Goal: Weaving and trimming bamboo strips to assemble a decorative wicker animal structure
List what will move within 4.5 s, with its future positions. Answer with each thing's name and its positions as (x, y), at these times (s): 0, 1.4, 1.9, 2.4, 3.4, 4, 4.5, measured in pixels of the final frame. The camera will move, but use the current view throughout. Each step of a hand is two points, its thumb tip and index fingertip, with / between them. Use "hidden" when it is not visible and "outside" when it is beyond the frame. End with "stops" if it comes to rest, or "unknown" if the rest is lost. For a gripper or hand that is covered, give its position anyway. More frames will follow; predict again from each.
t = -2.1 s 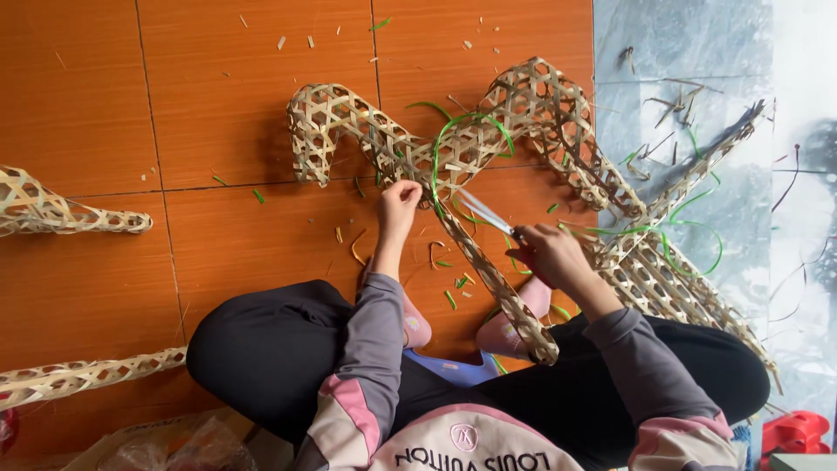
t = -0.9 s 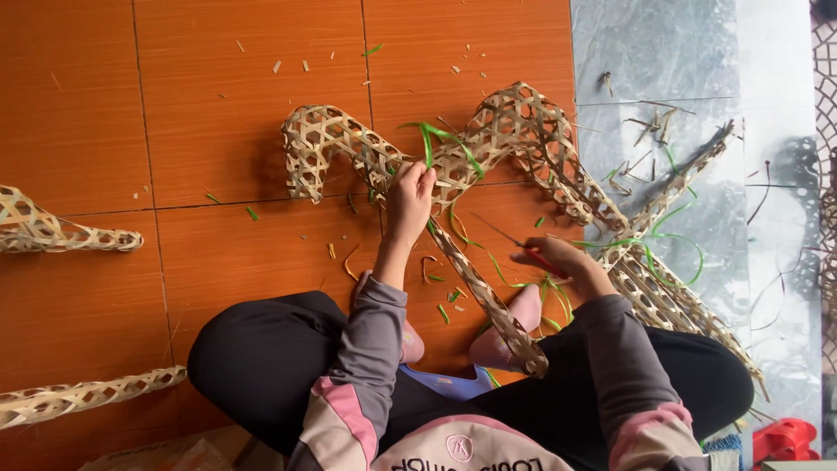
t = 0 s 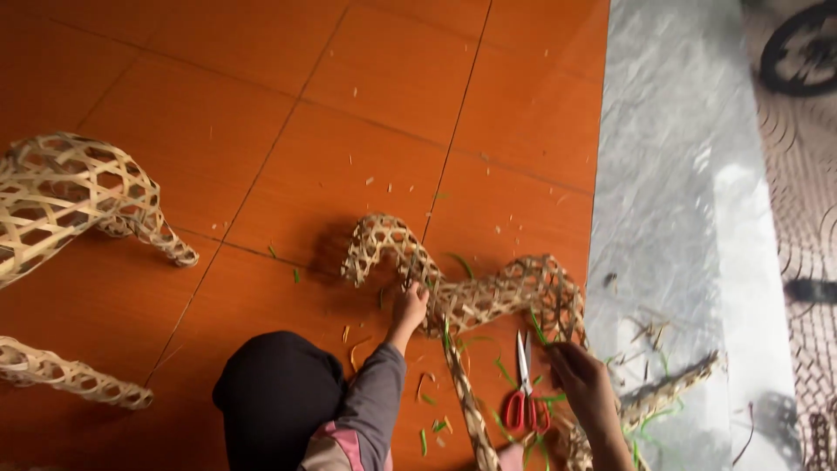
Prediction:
woven bamboo animal figure: (460, 304) (542, 275) (554, 281) (547, 284) (557, 278) (546, 276) (542, 280)
long green tying strip: (538, 330) (499, 295) (507, 308) (546, 302) (489, 339) (497, 327) (487, 339)
left hand: (427, 290)/(420, 286) (533, 281)/(519, 269) (542, 281)/(539, 294) (533, 284)/(535, 277) (526, 270)/(524, 271) (510, 266)/(501, 276) (535, 297)/(522, 308)
right hand: (551, 354)/(543, 360) (502, 301)/(506, 279) (505, 316)/(517, 287) (569, 333)/(559, 328) (537, 291)/(528, 272) (536, 290)/(543, 282) (534, 295)/(535, 295)

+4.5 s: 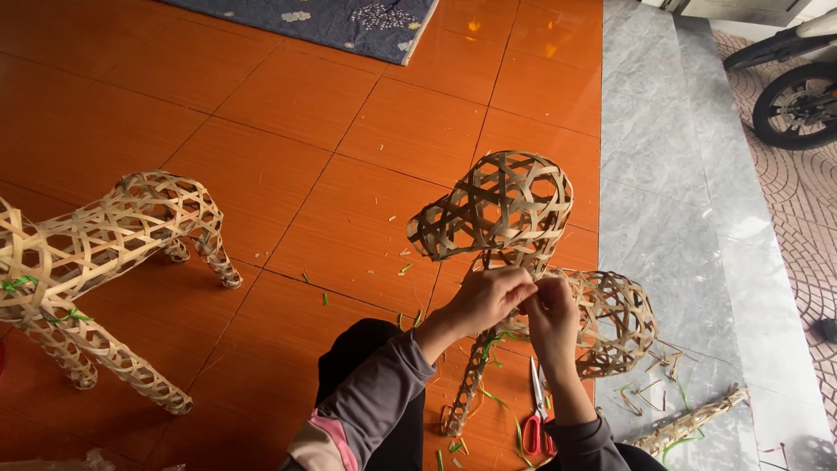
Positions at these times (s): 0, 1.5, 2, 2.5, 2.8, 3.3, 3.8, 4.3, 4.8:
woven bamboo animal figure: (539, 275) (543, 292) (541, 293) (548, 295) (537, 289) (539, 283) (533, 281) stops
long green tying strip: (497, 335) (475, 326) (485, 337) (488, 342) (480, 331) (466, 332) (512, 340) (546, 323) (537, 320)
left hand: (533, 286)/(523, 296) (524, 301)/(520, 302) (529, 295)/(528, 294) (517, 288)/(518, 292) (507, 291)/(501, 301) (509, 286)/(529, 280) (516, 282)/(516, 284) (510, 288)/(516, 287) (507, 285)/(512, 285)
right hand: (534, 291)/(535, 290) (520, 296)/(519, 286) (525, 294)/(524, 277) (535, 298)/(530, 299) (550, 291)/(547, 298) (534, 285)/(527, 288) (518, 295)/(524, 288) (513, 303)/(512, 305) (488, 325)/(505, 304)

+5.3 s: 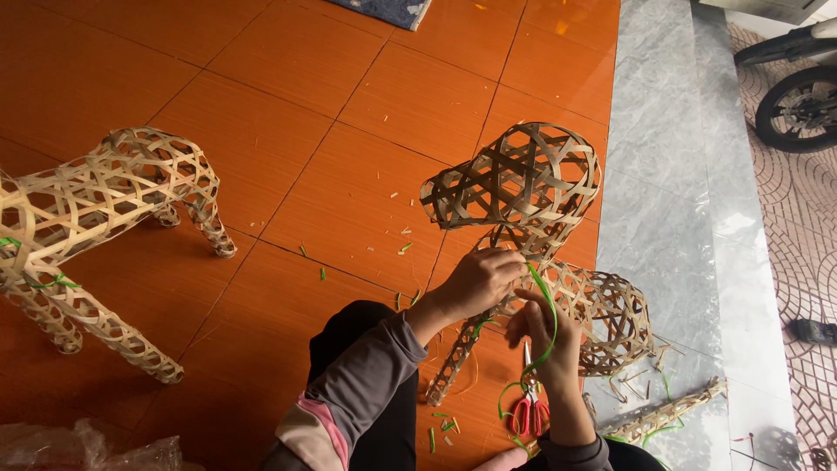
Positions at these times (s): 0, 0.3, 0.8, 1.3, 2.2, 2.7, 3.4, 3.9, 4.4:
woven bamboo animal figure: (549, 272) (548, 271) (554, 270) (557, 271) (552, 281) (540, 266) (529, 250) (528, 248) (543, 267)
red-handled scissors: (528, 394) (528, 394) (528, 394) (528, 394) (528, 394) (528, 394) (534, 385) (505, 394) (543, 293)
long green tying strip: (552, 314) (588, 345) (605, 331) (592, 362) (551, 405) (472, 347) (467, 328) (461, 326) (460, 333)
left hand: (522, 276)/(526, 269) (526, 283)/(531, 283) (534, 269)/(539, 262) (529, 275)/(534, 274) (521, 272)/(522, 277) (513, 255)/(510, 247) (501, 234)/(499, 231) (502, 227)/(502, 233) (501, 235)/(502, 247)
right hand: (527, 307)/(514, 297) (544, 292)/(539, 263) (538, 284)/(533, 279) (538, 284)/(533, 279) (519, 299)/(517, 290) (474, 358)/(465, 356) (510, 406)/(535, 388) (498, 400)/(492, 411) (538, 306)/(519, 317)

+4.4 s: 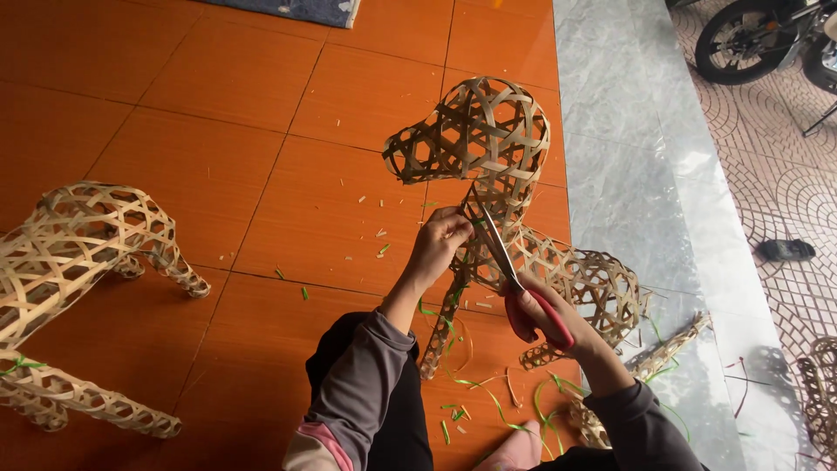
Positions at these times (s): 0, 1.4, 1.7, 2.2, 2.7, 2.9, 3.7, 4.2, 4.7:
woven bamboo animal figure: (517, 249) (539, 281) (538, 284) (458, 186) (445, 262) (444, 266) (440, 278) (439, 261) (504, 202)
red-handled scissors: (514, 284) (559, 294) (540, 309) (548, 350) (547, 305) (554, 295) (542, 300) (511, 361) (551, 379)
long green tying strip: (451, 327) (485, 346) stops
left hand: (471, 225)/(474, 236) (501, 256)/(492, 223) (498, 261)/(498, 225) (496, 220)/(518, 200) (491, 268)/(502, 248) (485, 277)/(496, 261) (483, 284)/(485, 278) (482, 261)/(485, 245) (489, 234)/(500, 200)
right hand: (518, 290)/(502, 304) (524, 298)/(504, 318) (520, 317)/(495, 333) (545, 388)/(512, 374) (525, 318)/(521, 311) (529, 310)/(530, 305) (524, 311)/(528, 312) (491, 363)/(501, 358) (519, 385)/(524, 373)

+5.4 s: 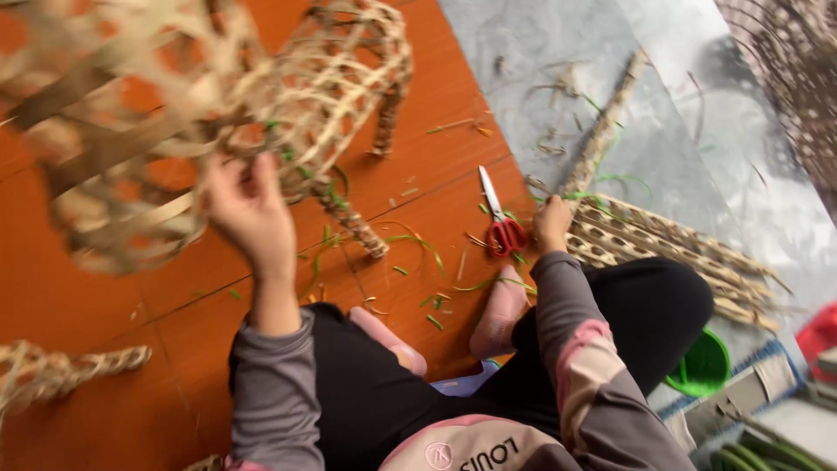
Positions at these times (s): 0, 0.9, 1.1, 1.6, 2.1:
woven bamboo animal figure: (275, 118) (277, 111) (257, 110) (259, 114) (296, 134)
woven bamboo leg tube: (599, 133) (559, 132) (456, 163) (308, 291) (288, 275)
left hand: (270, 156)/(246, 155) (282, 170)/(281, 160) (292, 174)/(294, 166) (293, 228)/(305, 169) (333, 232)/(336, 213)
right hand: (544, 206)/(547, 206) (446, 249)/(449, 231) (406, 309)/(403, 280) (399, 306)/(391, 282) (361, 217)/(359, 182)

